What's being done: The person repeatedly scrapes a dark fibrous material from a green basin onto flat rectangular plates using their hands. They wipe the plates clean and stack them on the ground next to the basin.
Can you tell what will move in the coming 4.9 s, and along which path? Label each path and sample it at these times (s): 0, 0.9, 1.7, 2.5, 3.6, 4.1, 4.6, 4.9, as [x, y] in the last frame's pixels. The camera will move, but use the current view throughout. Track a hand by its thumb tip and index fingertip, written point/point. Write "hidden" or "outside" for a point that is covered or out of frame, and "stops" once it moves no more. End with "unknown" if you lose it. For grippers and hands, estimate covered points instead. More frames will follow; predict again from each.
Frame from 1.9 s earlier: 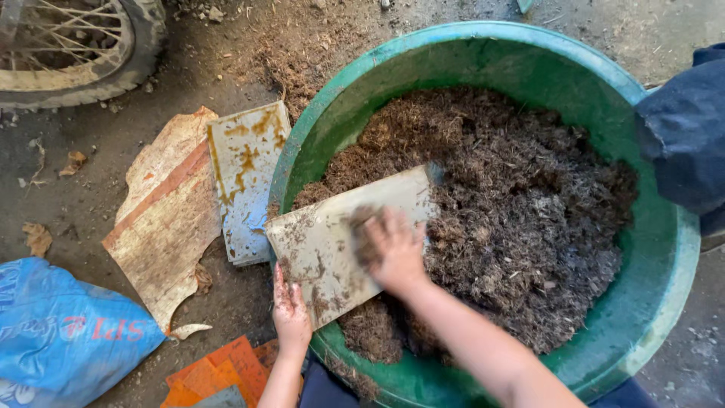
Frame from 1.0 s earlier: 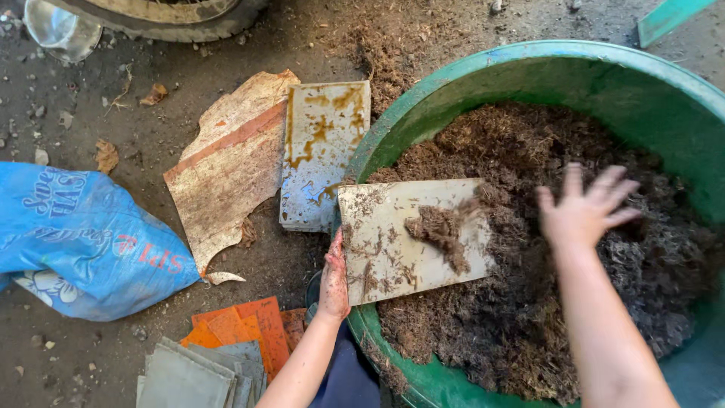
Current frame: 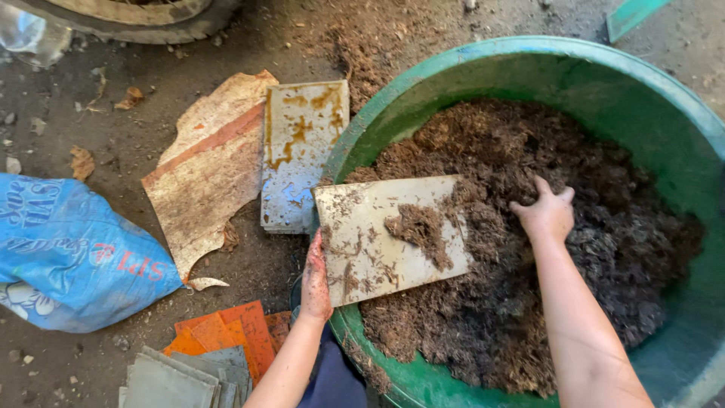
pale rectangular metal plate: [393, 238] [392, 235] [394, 233] [396, 250] [381, 246] stops
handful of dark brown fibrous material: [419, 230] [379, 247] [383, 277] [363, 265] [438, 256] [369, 226] [447, 246] [376, 234]
left hand: [310, 255]/[321, 230] [296, 255]/[327, 228] [295, 254]/[326, 227] [295, 256]/[322, 231] [286, 261]/[307, 227] [286, 253]/[309, 224] [282, 259]/[305, 219] [287, 260]/[303, 221]
right hand: [511, 206]/[539, 178] [356, 293]/[362, 248] [365, 306]/[366, 272] [355, 290]/[342, 266] [418, 260]/[421, 236] [348, 247]/[354, 215] [422, 255]/[427, 237] [339, 252]/[339, 225]

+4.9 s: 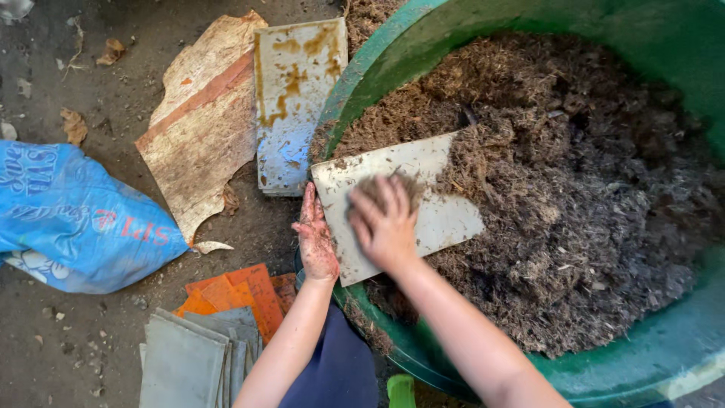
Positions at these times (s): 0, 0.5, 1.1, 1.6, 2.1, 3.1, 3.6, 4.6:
pale rectangular metal plate: [395, 207] [413, 189] [435, 190] [396, 191] [382, 197] [381, 192] [397, 201] [385, 201]
handful of dark brown fibrous material: [387, 197] hidden hidden [556, 191] [371, 203] [484, 210] [500, 178] [402, 129]
left hand: [293, 228]/[310, 186] [354, 178]/[335, 157] [390, 153]/[418, 141] [344, 183]/[322, 135] [299, 173]/[312, 179] [314, 168]/[305, 160] [331, 171]/[316, 158] [323, 184]/[309, 166]
right hand: [349, 218]/[348, 189] [533, 183]/[516, 148] [499, 249]/[532, 201] [521, 217]/[529, 188] [331, 218]/[365, 173] [458, 213]/[473, 175] [479, 190]/[496, 166] [380, 121]/[385, 81]

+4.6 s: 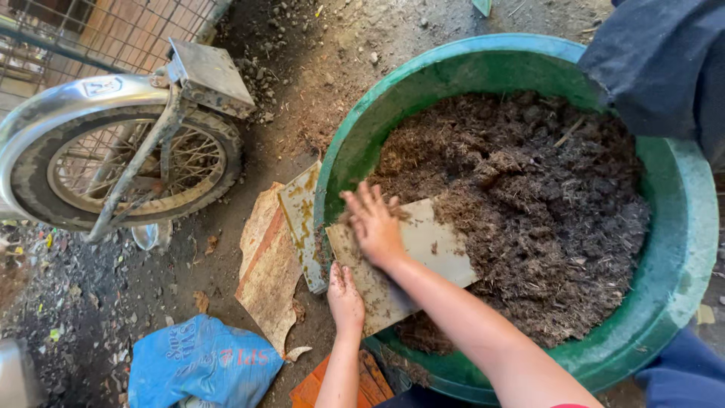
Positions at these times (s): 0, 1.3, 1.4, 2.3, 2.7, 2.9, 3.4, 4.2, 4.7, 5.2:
pale rectangular metal plate: [401, 262] [389, 280] [388, 281] [394, 277] [395, 274] [400, 267] [406, 259] stops
handful of dark brown fibrous material: [368, 210] [452, 227] [463, 228] [378, 263] [471, 227] [488, 245] [516, 265] [361, 269] [394, 299] [344, 256]
left hand: [346, 269]/[336, 261] [329, 299]/[322, 297] [329, 300]/[324, 298] [331, 302]/[323, 300] [332, 295]/[327, 292] [334, 288]/[331, 285] [329, 282]/[343, 268] [357, 286]/[357, 278] [343, 290]/[353, 278] [336, 299]/[353, 281]
right hand: [348, 212]/[345, 188] [434, 231]/[434, 210] [443, 226]/[444, 203] [364, 265]/[354, 240] [453, 234]/[453, 212] [467, 258]/[473, 228] [515, 290]/[501, 265] [360, 290]/[340, 275] [401, 319]/[377, 312] [340, 261]/[324, 253]

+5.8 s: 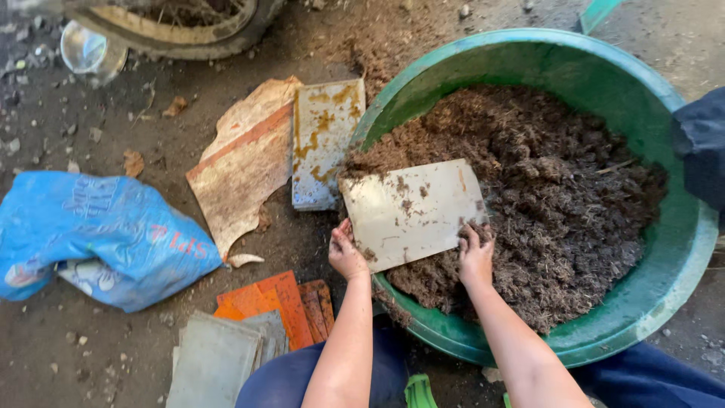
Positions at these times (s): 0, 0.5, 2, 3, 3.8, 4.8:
pale rectangular metal plate: [413, 214] [406, 219] [408, 112] [354, 180] [263, 197] [209, 370]
handful of dark brown fibrous material: [475, 233] [386, 198] hidden hidden hidden hidden
left hand: [331, 222]/[344, 214] [330, 226]/[340, 221] [389, 106]/[393, 85] [288, 170]/[316, 155] [148, 244]/[131, 234] [230, 261]/[212, 257]
right hand: [458, 235]/[461, 223] [362, 205]/[352, 186] [526, 221]/[498, 191] [537, 192]/[518, 165] [532, 184]/[524, 154] [493, 268]/[484, 236]

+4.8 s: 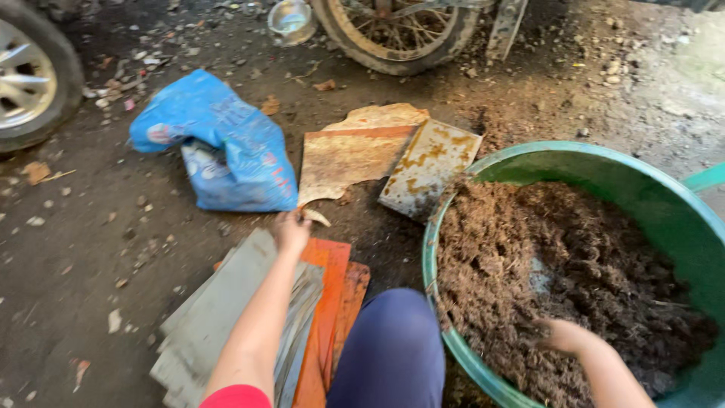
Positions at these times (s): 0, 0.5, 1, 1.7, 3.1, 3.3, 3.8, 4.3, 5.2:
pale rectangular metal plate: [431, 169] [431, 169] [447, 163] [421, 155] [492, 242] [492, 244] [484, 241] [485, 244] [496, 248]
handful of dark brown fibrous material: hidden hidden hidden hidden [506, 310] [461, 252] [525, 272] [495, 229] [485, 279]
left hand: [312, 216]/[299, 205] [381, 201]/[369, 199] [393, 195]/[381, 197] [351, 182]/[347, 175] [404, 228]/[406, 228] [406, 237]/[402, 231] [402, 247]/[400, 239] [401, 247]/[393, 241] [398, 239]/[391, 232]
right hand: [521, 348]/[522, 319] [516, 365]/[544, 322] [514, 370]/[541, 326] [510, 361]/[537, 320] [493, 318]/[523, 296] [437, 261]/[475, 239] [509, 274]/[524, 257] [485, 237]/[489, 222] [474, 278]/[490, 264]

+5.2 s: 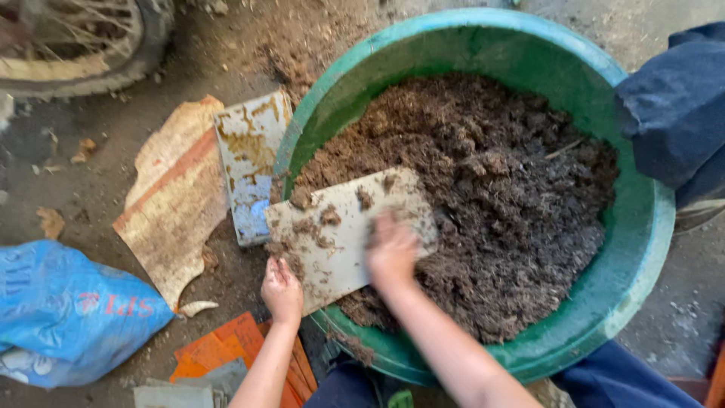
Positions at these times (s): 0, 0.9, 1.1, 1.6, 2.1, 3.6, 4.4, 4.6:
pale rectangular metal plate: [351, 237] [356, 239] [353, 239] [370, 226] [373, 216] [377, 229] [367, 230] [363, 230]
handful of dark brown fibrous material: [387, 231] [336, 228] [425, 171] [464, 203] [355, 258] [315, 260] [442, 206] [469, 195]
left hand: [282, 260]/[273, 255] [289, 264]/[282, 261] [290, 263]/[284, 259] [308, 259]/[299, 250] [337, 300]/[330, 289] [336, 312]/[331, 301] [302, 275]/[301, 265] [304, 265]/[305, 259]
right hand: [377, 238]/[382, 212] [318, 230]/[315, 202] [402, 175]/[398, 144] [465, 223]/[461, 197] [343, 292]/[326, 268] [302, 263]/[305, 235] [506, 198]/[521, 157] [477, 210]/[488, 175]

